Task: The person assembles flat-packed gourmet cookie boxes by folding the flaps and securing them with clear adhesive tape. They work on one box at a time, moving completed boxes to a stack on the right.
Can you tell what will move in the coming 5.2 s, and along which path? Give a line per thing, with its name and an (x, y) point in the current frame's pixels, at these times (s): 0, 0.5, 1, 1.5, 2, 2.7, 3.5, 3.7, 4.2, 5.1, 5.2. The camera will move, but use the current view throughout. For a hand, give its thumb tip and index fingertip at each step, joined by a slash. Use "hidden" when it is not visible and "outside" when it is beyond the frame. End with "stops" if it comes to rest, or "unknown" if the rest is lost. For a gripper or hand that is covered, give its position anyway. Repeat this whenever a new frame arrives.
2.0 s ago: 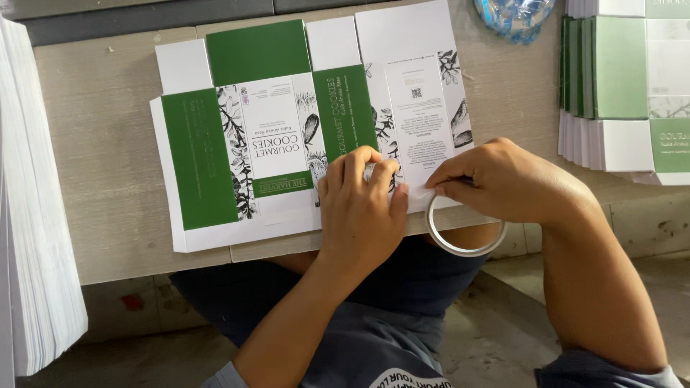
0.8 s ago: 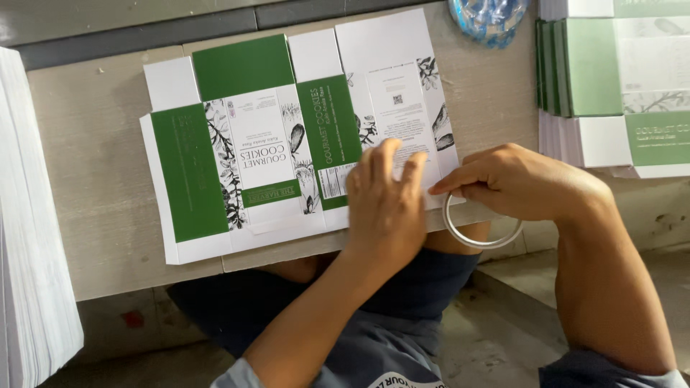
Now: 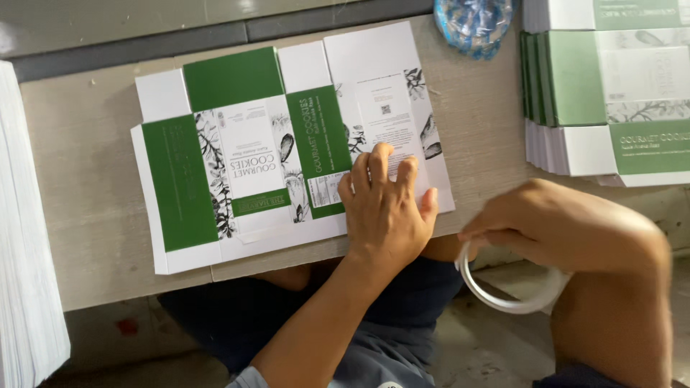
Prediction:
roll of white tape: (511, 269) (420, 100) (408, 82) (413, 76) (435, 80) (438, 78) (507, 101) (515, 125) (293, 176) (177, 221) (177, 219)
left hand: (430, 195)/(409, 168) (326, 71)/(334, 57) (331, 67)/(335, 54) (352, 75)/(328, 54) (350, 74)/(330, 54) (371, 79)/(379, 53) (406, 60)/(380, 38) (376, 67)/(381, 39) (122, 261)/(119, 240) (164, 285)/(159, 275) (162, 287)/(158, 274)
right hand: (478, 236)/(462, 243) (402, 76)/(391, 79) (381, 58)/(373, 69) (391, 49)/(371, 59) (416, 56)/(386, 75) (419, 51)/(395, 61) (476, 65)/(455, 72) (510, 79)/(476, 84) (271, 174)/(263, 169) (147, 240)/(162, 239) (149, 239)/(161, 236)

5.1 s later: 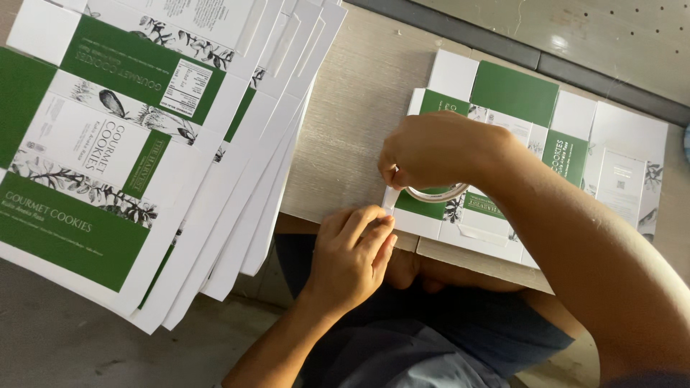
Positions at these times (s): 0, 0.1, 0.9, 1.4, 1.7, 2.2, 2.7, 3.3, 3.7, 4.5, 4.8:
roll of white tape: (433, 182) (434, 181) (431, 180) (448, 140) (461, 97) (449, 96) (447, 96) (455, 88) (461, 83) (451, 51) (440, 58)
left hand: (395, 232)/(395, 221) (395, 233)/(395, 220) (394, 235)/(392, 220) (406, 237)/(395, 220) (408, 235)/(398, 221) (407, 236)/(395, 220) (409, 235)/(395, 220) (408, 182)/(401, 174) (409, 123)/(419, 93) (395, 138)/(419, 108) (405, 132)/(409, 126)
right hand: (394, 184)/(396, 188) (396, 183)/(395, 186) (395, 183)/(401, 186) (413, 158)/(409, 149) (428, 114)/(447, 107) (413, 105)/(434, 96) (413, 103)/(431, 93) (408, 110)/(434, 79) (421, 83)/(421, 66) (412, 77)/(411, 90) (431, 80)/outside

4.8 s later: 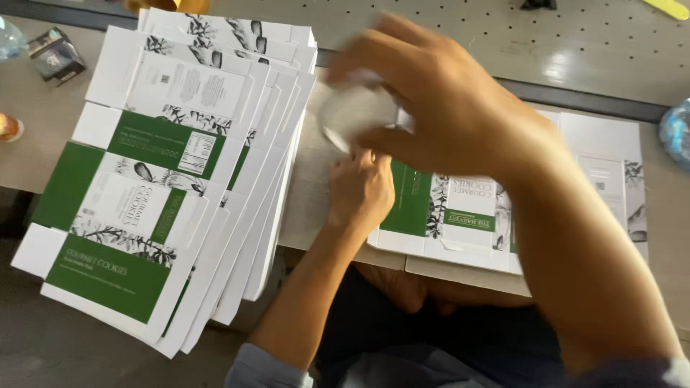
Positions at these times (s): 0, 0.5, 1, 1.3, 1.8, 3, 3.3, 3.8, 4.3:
roll of white tape: (359, 116) (480, 286) (475, 284) (483, 292) (481, 304) (501, 289) (544, 332) (515, 334) (507, 311)
flat green and white cookie box: (507, 185) (507, 185) (507, 185) (507, 185) (507, 185) (520, 188) (490, 113) (168, 180) (174, 164)
left hand: (379, 168)/(384, 162) (384, 166)/(390, 148) (368, 264)/(376, 237) (365, 240)/(360, 212) (428, 277)/(439, 257) (394, 176)/(418, 186) (336, 226)/(321, 197) (117, 322)/(58, 315) unknown
right hand: (360, 132)/(330, 75) (463, 268)/(438, 222) (457, 267)/(440, 225) (473, 278)/(459, 242) (482, 282)/(455, 252) (521, 270)/(504, 255) (543, 320)/(546, 306) (539, 330)/(521, 316) (530, 308)/(509, 294)

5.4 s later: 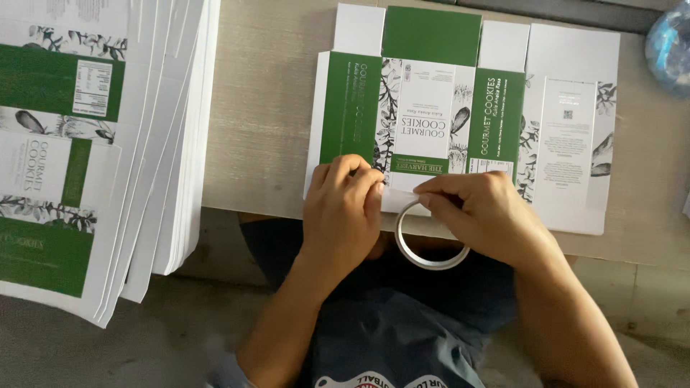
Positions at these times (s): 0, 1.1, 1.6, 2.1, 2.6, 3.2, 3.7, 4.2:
roll of white tape: (433, 234) (463, 233) (475, 239) (470, 241) (482, 242) (608, 259) (589, 249) (605, 246)
left hand: (373, 186)/(378, 184) (386, 184)/(378, 182) (386, 184)/(377, 180) (417, 192)/(426, 173) (442, 194)/(429, 168) (509, 191)/(513, 169) (532, 200)/(542, 182) (543, 207)/(538, 185)
right hand: (428, 200)/(420, 196) (455, 208)/(427, 201) (467, 211)/(430, 201) (460, 210)/(430, 197) (486, 212)/(475, 201) (604, 233)/(581, 218) (579, 212)/(556, 207) (594, 220)/(565, 204)

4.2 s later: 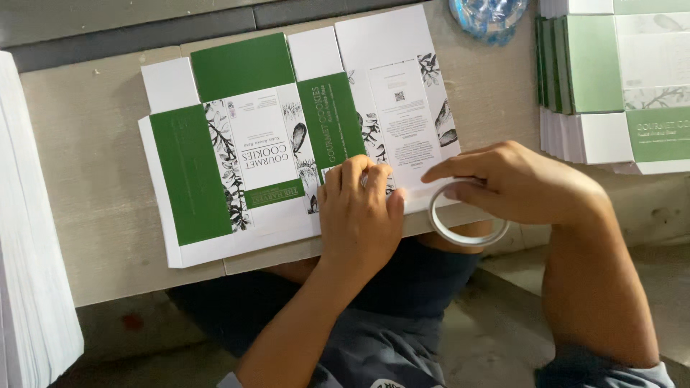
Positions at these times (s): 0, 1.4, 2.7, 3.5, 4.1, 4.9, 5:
roll of white tape: (469, 213) (498, 208) (420, 67) (424, 68) (459, 55) stops
left hand: (399, 195)/(386, 176) (435, 186)/(432, 152) (343, 49)/(345, 51) (365, 57)/(347, 46) (364, 58)/(348, 45) stops
right hand: (451, 191)/(426, 183) (496, 176)/(477, 173) (393, 42)/(383, 52) (397, 39)/(390, 53) (406, 55)/(442, 49) (404, 54)/(442, 45) (404, 52)/(444, 38)

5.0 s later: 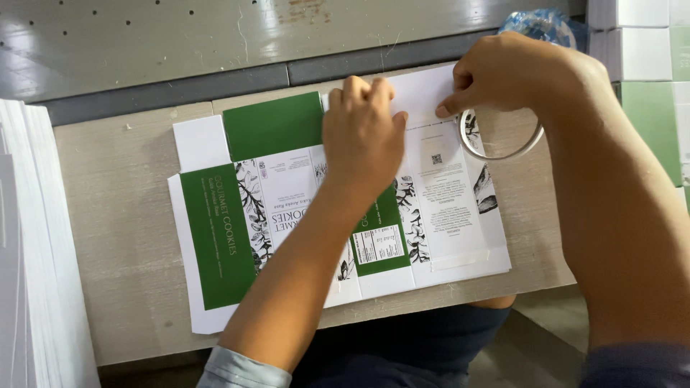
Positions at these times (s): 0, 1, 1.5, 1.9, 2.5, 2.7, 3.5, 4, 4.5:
roll of white tape: (501, 122) (583, 155) (373, 238) (222, 274) (214, 282) (215, 281) (185, 284) (175, 190) (189, 186)
left hand: (401, 113)/(388, 102) (455, 96)/(426, 77) (166, 349)/(176, 354) (203, 328)/(182, 331) (200, 331)/(188, 328) (197, 331)/(191, 328) (188, 337)/(187, 327) stops
right hand: (443, 114)/(488, 104) (562, 111)/(541, 111) (333, 224)/(334, 228) (178, 290)/(189, 290) (174, 294)/(189, 297) (177, 293)/(193, 298) (148, 308)/(162, 295) (153, 215)/(169, 204) (168, 206)/(183, 200)

